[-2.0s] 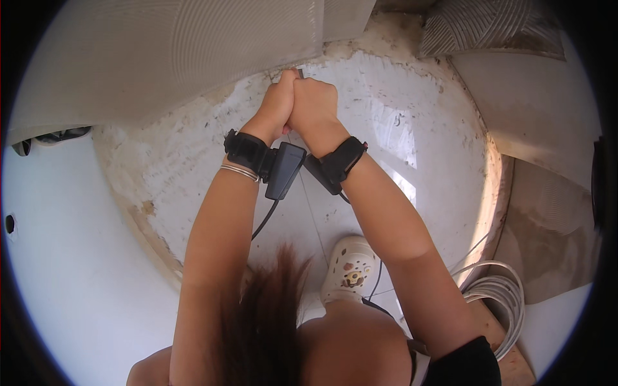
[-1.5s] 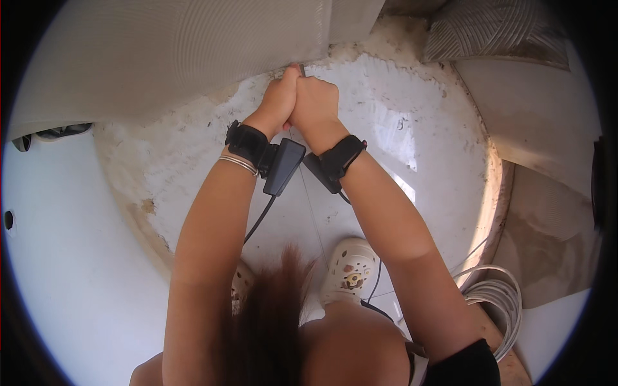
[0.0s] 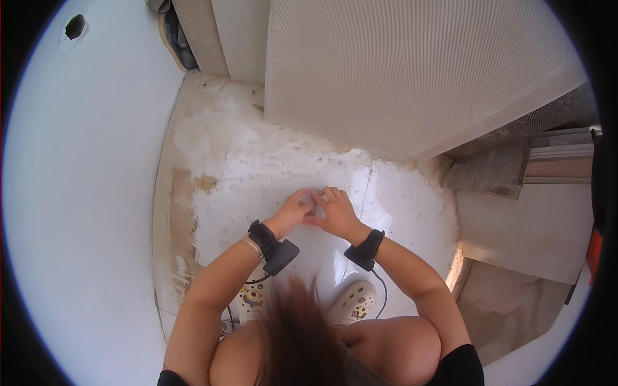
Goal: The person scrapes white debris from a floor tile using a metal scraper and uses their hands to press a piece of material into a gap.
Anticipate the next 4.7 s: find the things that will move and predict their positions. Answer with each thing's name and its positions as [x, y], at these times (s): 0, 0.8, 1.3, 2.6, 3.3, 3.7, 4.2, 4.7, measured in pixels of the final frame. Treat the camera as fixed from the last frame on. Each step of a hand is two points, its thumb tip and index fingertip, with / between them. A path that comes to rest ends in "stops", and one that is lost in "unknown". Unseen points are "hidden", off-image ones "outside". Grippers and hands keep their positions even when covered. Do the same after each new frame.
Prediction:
metal scraper: [311, 201] [303, 187] [289, 176] [290, 191] [284, 179] [272, 181] [274, 188] [270, 174]
left hand: [313, 205]/[314, 195] [303, 194]/[309, 202] [288, 187]/[295, 196] [288, 195]/[296, 208] [286, 185]/[295, 200] [270, 185]/[278, 199] [274, 190]/[282, 204] [272, 177]/[282, 192]
right hand: [311, 216]/[316, 193] [305, 207]/[305, 188] [289, 200]/[291, 178] [288, 212]/[291, 193] [290, 203]/[288, 186] [273, 197]/[272, 182] [276, 206]/[271, 186] [275, 192]/[269, 174]

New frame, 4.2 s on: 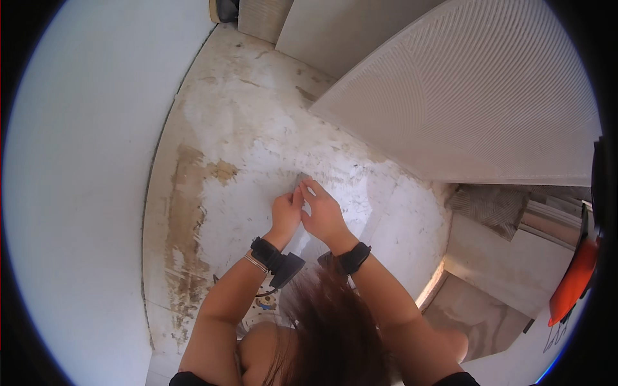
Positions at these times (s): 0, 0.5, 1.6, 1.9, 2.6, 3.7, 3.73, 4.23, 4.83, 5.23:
metal scraper: [300, 183] [300, 168] [304, 170] [311, 145] [303, 150] [320, 155] [322, 154] [312, 152] [308, 153] [303, 157]
left hand: [299, 186]/[303, 200] [301, 171]/[307, 188] [308, 172]/[311, 191] [311, 152]/[313, 171] [305, 155]/[309, 174] [321, 153]/[325, 176] [322, 153]/[326, 175] [310, 149]/[316, 172] [302, 155]/[309, 180] [301, 165]/[309, 183]
right hand: [303, 206]/[301, 183] [305, 191]/[302, 169] [313, 189]/[308, 169] [316, 172]/[313, 150] [310, 174]/[305, 153] [330, 175]/[324, 156] [331, 174]/[325, 155] [531, 157]/[504, 130] [315, 189]/[307, 169] [308, 188]/[306, 164]

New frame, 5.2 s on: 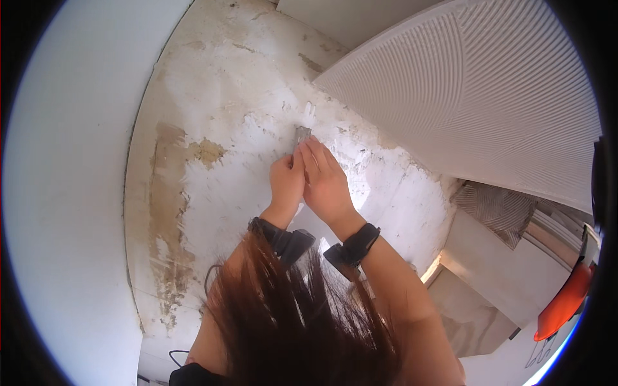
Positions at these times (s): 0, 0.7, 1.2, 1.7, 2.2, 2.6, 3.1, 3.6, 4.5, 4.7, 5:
metal scraper: [301, 138] [312, 135] [312, 128] [302, 136] [305, 143] [302, 119] [290, 128] [304, 138] [304, 139] [302, 137] [304, 133]
left hand: [299, 147]/[308, 167] [306, 144]/[314, 162] [308, 133]/[319, 152] [304, 138]/[312, 160] [306, 147]/[314, 167] [301, 124]/[311, 144] [291, 127]/[297, 147] [298, 142]/[302, 163] [294, 150]/[303, 157] [293, 150]/[301, 154] [293, 148]/[299, 151]
right hand: [305, 174]/[305, 147] [317, 161]/[317, 139] [317, 158]/[311, 132] [312, 167]/[307, 135] [315, 174]/[309, 144] [305, 150]/[306, 126] [286, 153]/[287, 128] [298, 166]/[307, 140] [301, 170]/[307, 147] stops

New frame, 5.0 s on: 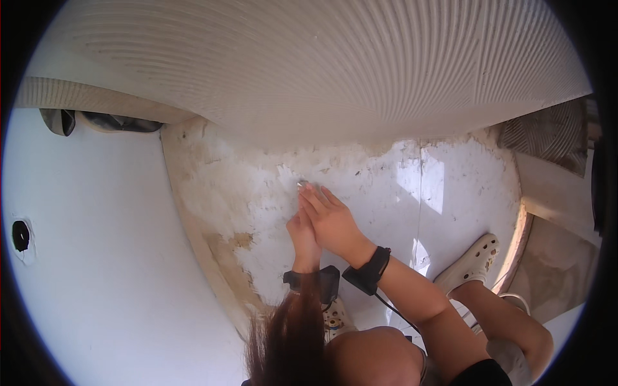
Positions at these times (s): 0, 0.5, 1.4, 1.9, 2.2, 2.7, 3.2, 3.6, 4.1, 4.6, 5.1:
metal scraper: [301, 186] [295, 187] [287, 178] [287, 175] [288, 170] [287, 169] [294, 170] [299, 188] [301, 188] [300, 176] [317, 198]
left hand: [299, 203]/[311, 198] [295, 199]/[303, 189] [285, 190]/[298, 183] [284, 189]/[298, 184] [287, 183]/[301, 178] [285, 181]/[299, 177] [293, 183]/[307, 177] [295, 200]/[305, 192] [297, 195]/[309, 192] [294, 186]/[305, 179] [310, 210]/[319, 203]
right hand: [312, 217]/[303, 199] [309, 215]/[300, 193] [298, 206]/[291, 185] [297, 206]/[290, 184] [302, 200]/[294, 178] [299, 197]/[291, 175] [307, 200]/[299, 177] [307, 215]/[301, 194] [310, 214]/[304, 191] [306, 206]/[301, 183] [322, 227]/[317, 206]

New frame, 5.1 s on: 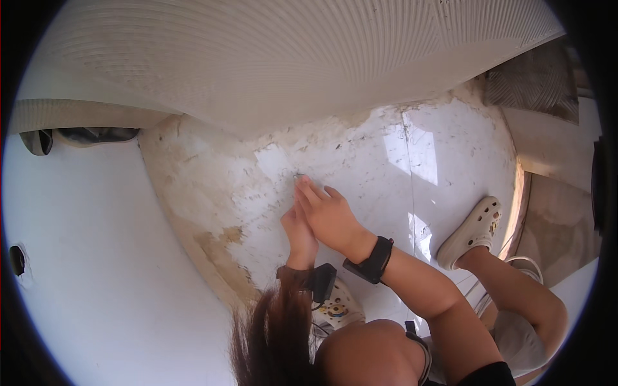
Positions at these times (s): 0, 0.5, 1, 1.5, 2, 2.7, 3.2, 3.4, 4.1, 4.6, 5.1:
metal scraper: [298, 180] [288, 180] [288, 164] [286, 145] [277, 138] [292, 146] [299, 156] [300, 148] [308, 165] [310, 148] [298, 155]
left hand: [292, 194]/[302, 186] [287, 193]/[295, 183] [286, 175]/[297, 170] [284, 162]/[296, 157] [277, 153]/[289, 148] [292, 161]/[302, 156] [298, 167]/[310, 166] [297, 164]/[311, 161] [302, 179]/[312, 174] [303, 158]/[317, 158] [293, 161]/[300, 168]
right hand: [307, 210]/[299, 189] [302, 206]/[292, 185] [302, 193]/[292, 171] [301, 178]/[291, 155] [293, 172]/[284, 149] [307, 177]/[299, 153] [313, 184]/[305, 162] [313, 180]/[304, 158] [318, 196]/[309, 172] [317, 181]/[311, 155] [298, 191]/[302, 160]

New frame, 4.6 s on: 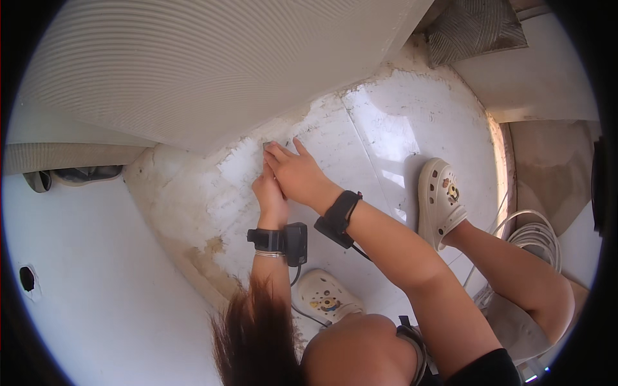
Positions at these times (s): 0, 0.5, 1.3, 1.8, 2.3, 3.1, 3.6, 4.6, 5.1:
metal scraper: [267, 150] [258, 158] [262, 162] [260, 171] [255, 161] [271, 161] [264, 143] [275, 162] [287, 166]
left hand: [263, 159]/[278, 157] [254, 164]/[265, 170] [257, 168]/[269, 177] [258, 176]/[270, 184] [250, 168]/[263, 178] [270, 168]/[281, 179] [263, 149]/[278, 162] [270, 169]/[280, 181] [280, 173]/[291, 186]
right hand: [280, 178]/[269, 155] [264, 190]/[262, 162] [267, 187]/[262, 164] [266, 197]/[260, 172] [258, 186]/[254, 163] [277, 183]/[270, 164] [267, 166]/[258, 148] [277, 186]/[272, 166] [289, 190]/[284, 170]

